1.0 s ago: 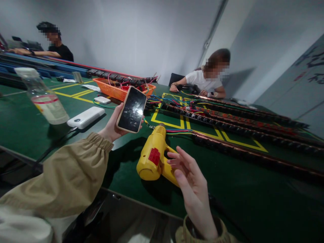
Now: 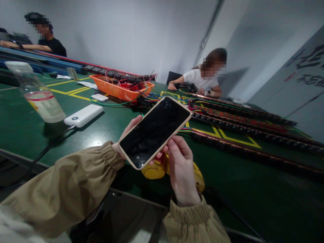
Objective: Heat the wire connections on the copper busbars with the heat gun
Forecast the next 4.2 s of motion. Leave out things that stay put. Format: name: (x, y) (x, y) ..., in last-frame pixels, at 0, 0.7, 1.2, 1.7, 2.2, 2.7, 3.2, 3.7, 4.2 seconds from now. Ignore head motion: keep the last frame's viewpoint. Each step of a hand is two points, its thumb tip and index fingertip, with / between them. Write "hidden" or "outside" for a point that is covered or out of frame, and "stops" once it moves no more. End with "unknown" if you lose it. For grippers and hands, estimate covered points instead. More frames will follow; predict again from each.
smartphone in beige case: (155, 132) (157, 133) (158, 142) (155, 145) (157, 141) (135, 120) (128, 119) (129, 123) (129, 126)
left hand: (142, 116)/(168, 139) (142, 117)/(169, 141) (141, 120)/(164, 158) (140, 121)/(170, 153) (140, 117)/(169, 148) (127, 108)/(146, 120) (125, 128)/(122, 115) (123, 129)/(116, 122) (131, 159)/(124, 153)
right hand: (170, 140)/(169, 141) (170, 141)/(168, 143) (159, 158)/(160, 162) (163, 156)/(162, 159) (174, 151)/(174, 150) (236, 156)/(237, 150) (285, 166)/(283, 164) (276, 160)/(299, 166) (264, 158)/(284, 155)

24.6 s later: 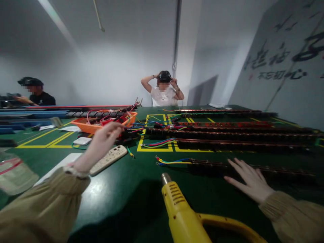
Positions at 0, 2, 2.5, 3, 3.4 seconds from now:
yellow heat gun: (185, 217) (185, 217) (187, 223) (190, 231) (194, 242)
black-wrapped busbar with yellow and blue wires: (246, 169) (226, 156) stops
short black piece with green wire: (128, 141) (140, 154) (141, 162) (141, 159) (153, 165)
left hand: (127, 140)/(128, 138) (145, 157)/(139, 154) (145, 164)/(143, 156) (146, 158)/(138, 158) (155, 162)/(151, 160)

